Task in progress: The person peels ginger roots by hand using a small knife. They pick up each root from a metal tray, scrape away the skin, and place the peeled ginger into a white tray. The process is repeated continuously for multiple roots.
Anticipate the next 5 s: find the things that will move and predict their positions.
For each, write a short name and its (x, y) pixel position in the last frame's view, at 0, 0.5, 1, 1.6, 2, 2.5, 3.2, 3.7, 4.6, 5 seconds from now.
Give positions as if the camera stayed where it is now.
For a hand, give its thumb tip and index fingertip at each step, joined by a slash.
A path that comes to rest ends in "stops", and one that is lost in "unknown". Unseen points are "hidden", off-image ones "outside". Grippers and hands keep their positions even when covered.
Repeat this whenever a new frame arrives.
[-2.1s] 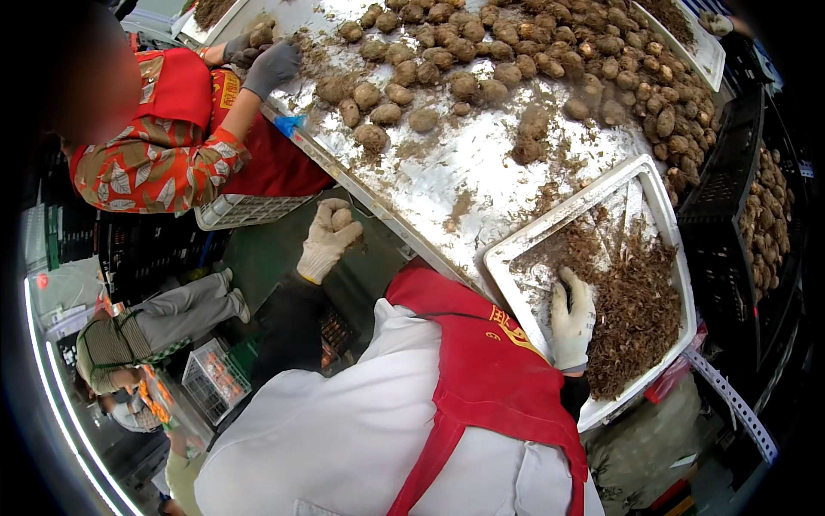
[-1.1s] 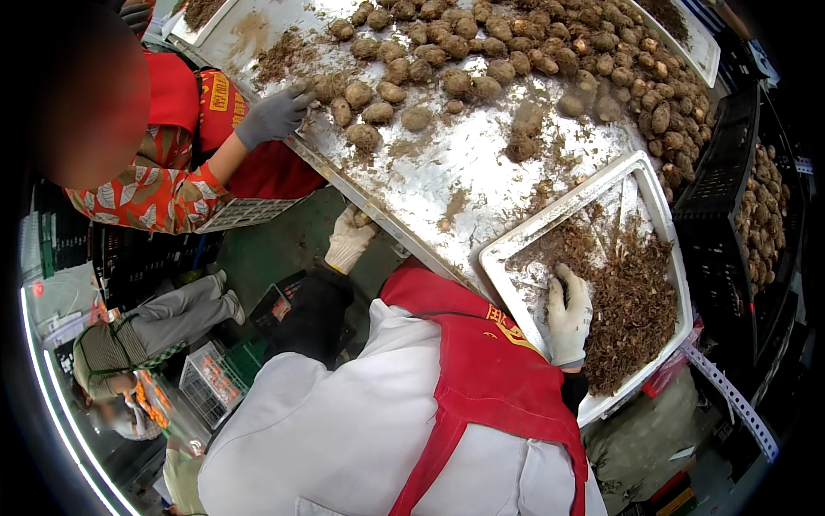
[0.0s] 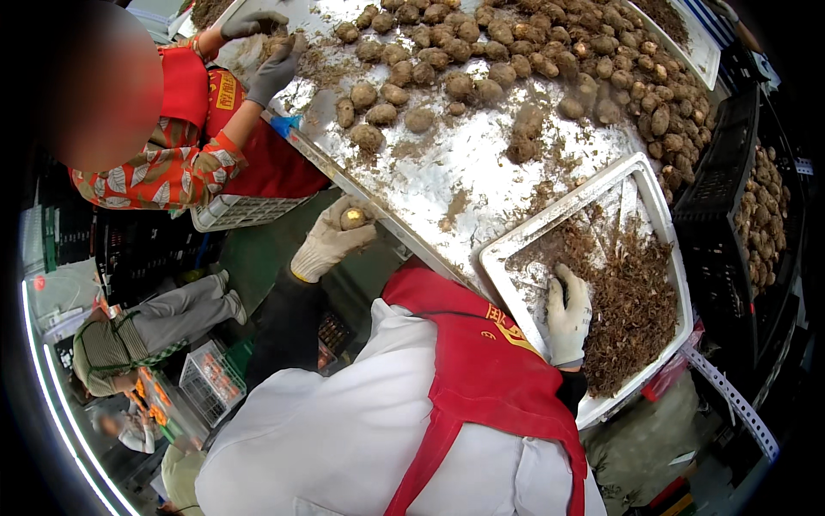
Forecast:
small brown root with a yellow cut tip: (353, 218) (510, 233) (532, 238) (551, 263) (569, 274) (555, 281) (558, 282) (550, 283) (556, 286) (554, 253)
left hand: (372, 231)/(370, 215) (523, 264)/(540, 222) (544, 253)/(546, 229) (538, 238)/(553, 244) (550, 252)/(553, 245) (540, 266)/(544, 257) (548, 270)/(550, 262) (536, 266)/(542, 257) (541, 268)/(544, 264) (549, 230)/(562, 247)
right hand: (557, 284)/(561, 269) (570, 281)/(576, 266) (551, 284)/(563, 261) (535, 283)/(573, 247) (554, 281)/(580, 257) (545, 292)/(572, 263) (544, 290)/(571, 265) (540, 292)/(567, 266) (540, 296)/(568, 266) (538, 271)/(578, 236)

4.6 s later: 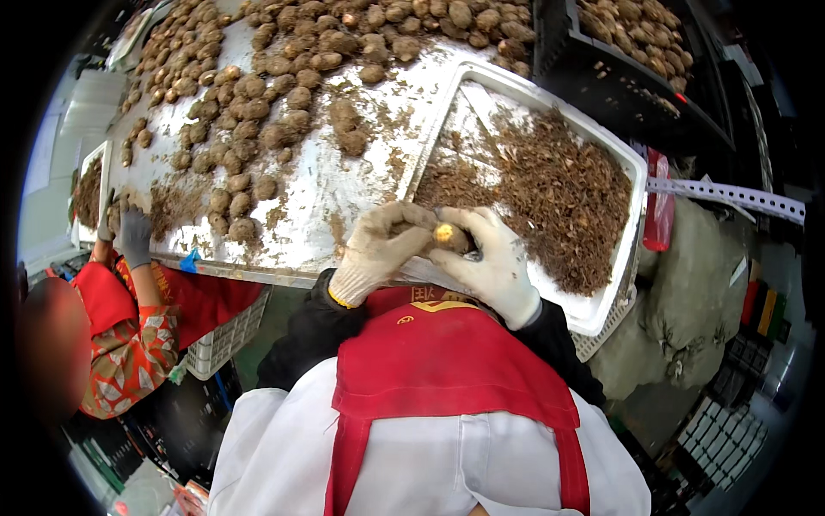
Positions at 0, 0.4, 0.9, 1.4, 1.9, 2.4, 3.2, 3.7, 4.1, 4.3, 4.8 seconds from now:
small brown root with a yellow cut tip: (450, 237) (423, 213) hidden hidden hidden hidden hidden hidden hidden hidden hidden
oval brown root: hidden hidden hidden hidden hidden hidden hidden (408, 135) (450, 179) (467, 192) (478, 193)
round hairy brown root: (352, 143) (352, 143) (353, 150) (355, 156) (360, 192) stops
small peeling knife: hidden hidden (463, 224) (471, 233) (471, 238) (472, 242) hidden hidden hidden (482, 220) (489, 236)
left hand: (425, 233)/(428, 226) (398, 200)/(430, 200) (394, 110)/(375, 105) (350, 117)/(348, 101) (331, 91)/(318, 89) (262, 70)/(276, 75) (325, 71)/(320, 59) (412, 157)/(402, 120) (451, 199)/(446, 157) (434, 184)/(446, 167) (454, 185)/(458, 179)
right hand: (437, 258)/(446, 213) (416, 241)/(431, 182) (448, 235)/(456, 197) (457, 242)/(462, 207) (449, 244)/(451, 213) (464, 246)/(467, 218) (471, 244)/(472, 217) (471, 196)/(478, 159) (481, 179)/(470, 153) (512, 183)/(481, 161) (501, 193)/(494, 179)

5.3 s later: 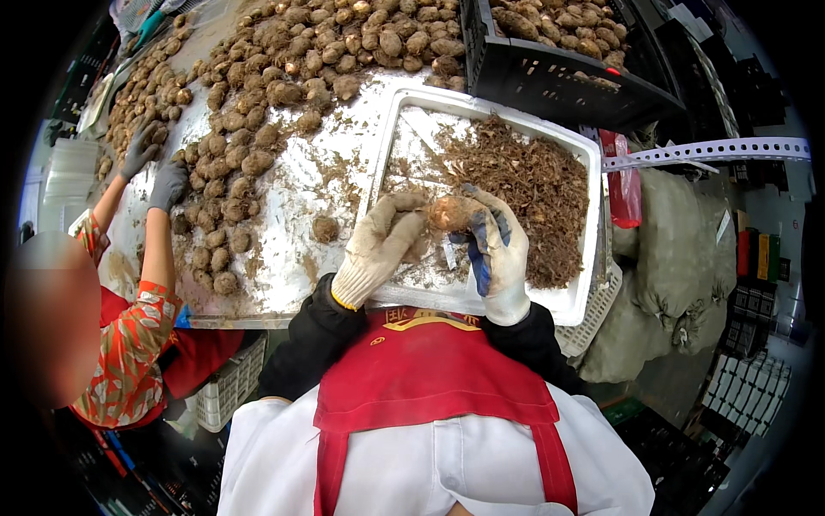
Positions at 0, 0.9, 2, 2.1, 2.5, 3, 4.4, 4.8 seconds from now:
oval brown root: (450, 214) (445, 233) (433, 248) (432, 243) (424, 234) (416, 245) (410, 243) (377, 239)
small peeling knife: (450, 250) (455, 257) (469, 257) (464, 254) (462, 247) hidden hidden hidden
left hand: (414, 218)/(421, 209) (419, 235)/(424, 226) (410, 227)/(430, 237) (404, 233)/(433, 242) (406, 238)/(423, 216) (414, 243)/(427, 243) (381, 241)/(391, 229) (354, 216)/(388, 223)
right hand: (491, 213)/(470, 192) (461, 228)/(455, 213) (443, 261)/(443, 221) (438, 260)/(442, 217) (440, 257)/(445, 215) (430, 249)/(420, 227) (402, 264)/(405, 225) (415, 245)/(426, 198)

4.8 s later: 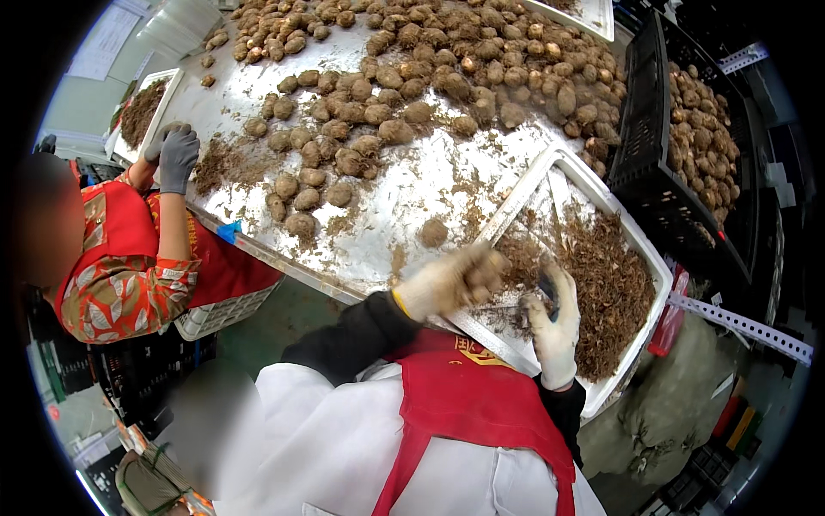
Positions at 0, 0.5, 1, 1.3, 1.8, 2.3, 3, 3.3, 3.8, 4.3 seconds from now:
oval brown root: (486, 271) (341, 69) hidden hidden hidden hidden hidden hidden hidden hidden
brown root with a pale tip: hidden hidden hidden hidden hidden (480, 200) (505, 266) (500, 257) (500, 264) (507, 290)
left hand: (478, 240)/(502, 263) (330, 51)/(346, 52) (447, 197)/(443, 205) (474, 136)/(476, 139) (478, 136)/(465, 96) (475, 170)/(499, 187) (498, 236)/(530, 250) (484, 236)/(510, 242) (503, 262)/(505, 251) (502, 278)/(506, 256)
right hand: (523, 298)/(547, 262) (523, 300)/(531, 277) (508, 310)/(515, 286) (516, 315)/(522, 291) (521, 317)/(527, 297) (521, 289)/(538, 257) (533, 271)/(533, 253) (510, 280)/(526, 252) (513, 282)/(518, 258) (529, 276)/(533, 266)

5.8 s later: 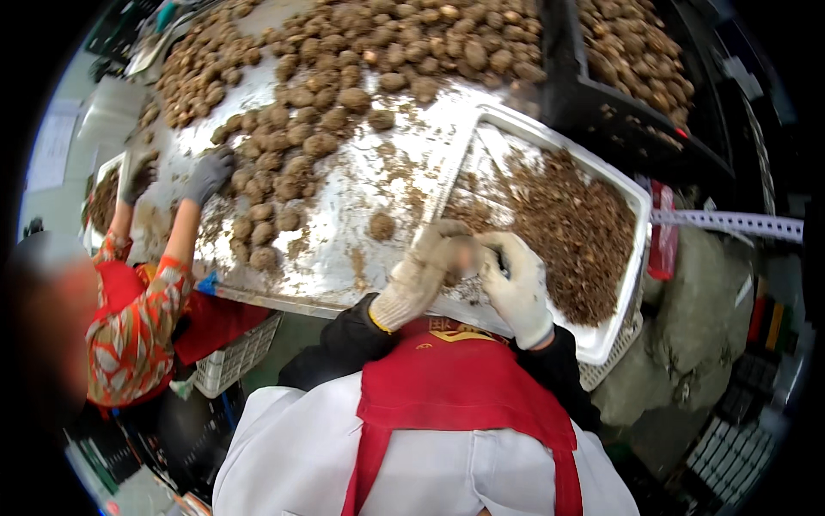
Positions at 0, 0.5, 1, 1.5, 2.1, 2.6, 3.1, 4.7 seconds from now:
left hand: (449, 251)/(458, 228) (460, 261)/(462, 233) (467, 267)/(459, 226) (455, 274)/(464, 235) (419, 259)/(437, 247) (426, 257)/(440, 246) (445, 269)/(449, 252) (393, 242)/(373, 211)
right hand: (484, 257)/(480, 241) (485, 253)/(483, 242) (488, 262)/(486, 239) (472, 264)/(464, 241) (463, 270)/(460, 239) (467, 275)/(465, 238) (463, 274)/(461, 237) (497, 243)/(483, 225)

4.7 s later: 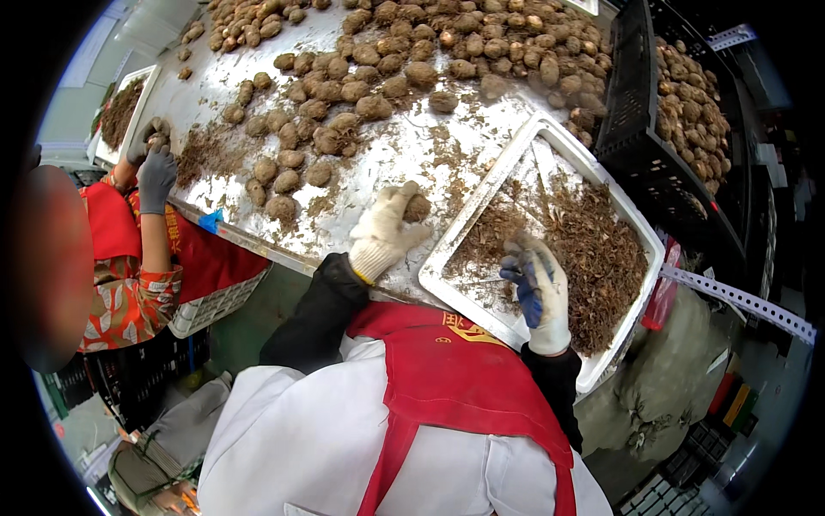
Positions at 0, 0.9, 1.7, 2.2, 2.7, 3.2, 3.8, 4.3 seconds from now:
round hairy brown root: (415, 208) (483, 251) (474, 252) (484, 258) (476, 259) (478, 254) (504, 246) (493, 257)
left hand: (422, 226)/(410, 189) (457, 218)/(489, 235) (466, 254)/(473, 233) (469, 223)/(485, 246) (467, 235)/(486, 235) (456, 251)/(473, 231) (477, 227)/(483, 226) (471, 243)/(487, 222)
right hand: (534, 256)/(520, 235) (491, 283)/(491, 234) (492, 261)/(497, 259) (507, 265)/(513, 239) (530, 240)/(527, 233) (483, 267)/(489, 257) (510, 259)/(517, 248) (514, 261)/(516, 230)

